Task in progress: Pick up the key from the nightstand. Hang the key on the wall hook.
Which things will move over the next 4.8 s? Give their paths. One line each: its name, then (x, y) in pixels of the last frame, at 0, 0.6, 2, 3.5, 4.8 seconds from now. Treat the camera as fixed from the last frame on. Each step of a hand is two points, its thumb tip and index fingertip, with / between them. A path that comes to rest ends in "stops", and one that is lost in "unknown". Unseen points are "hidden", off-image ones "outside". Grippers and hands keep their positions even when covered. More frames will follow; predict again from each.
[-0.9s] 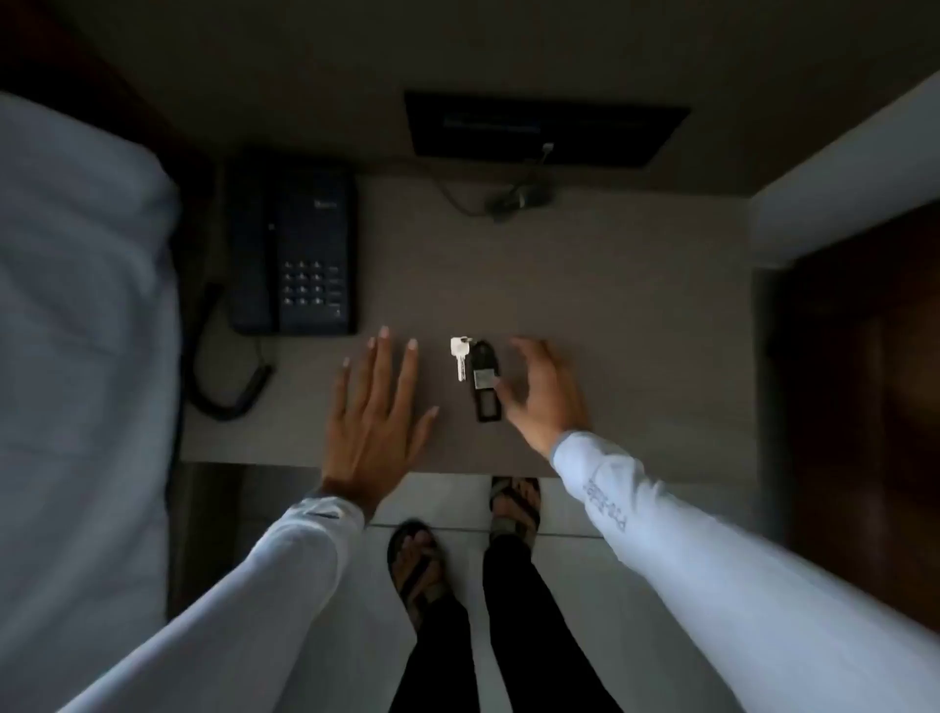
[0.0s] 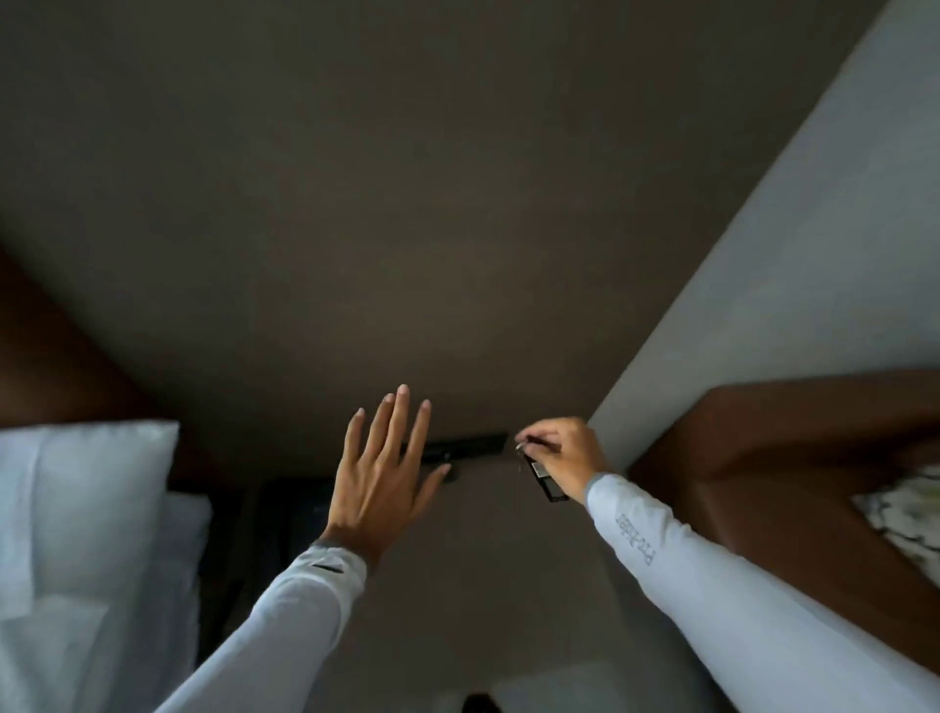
silver key with black tag: (540, 468) outside hidden hidden hidden
left hand: (443, 460)/(417, 406) outside unknown
right hand: (526, 452)/(516, 448) outside unknown

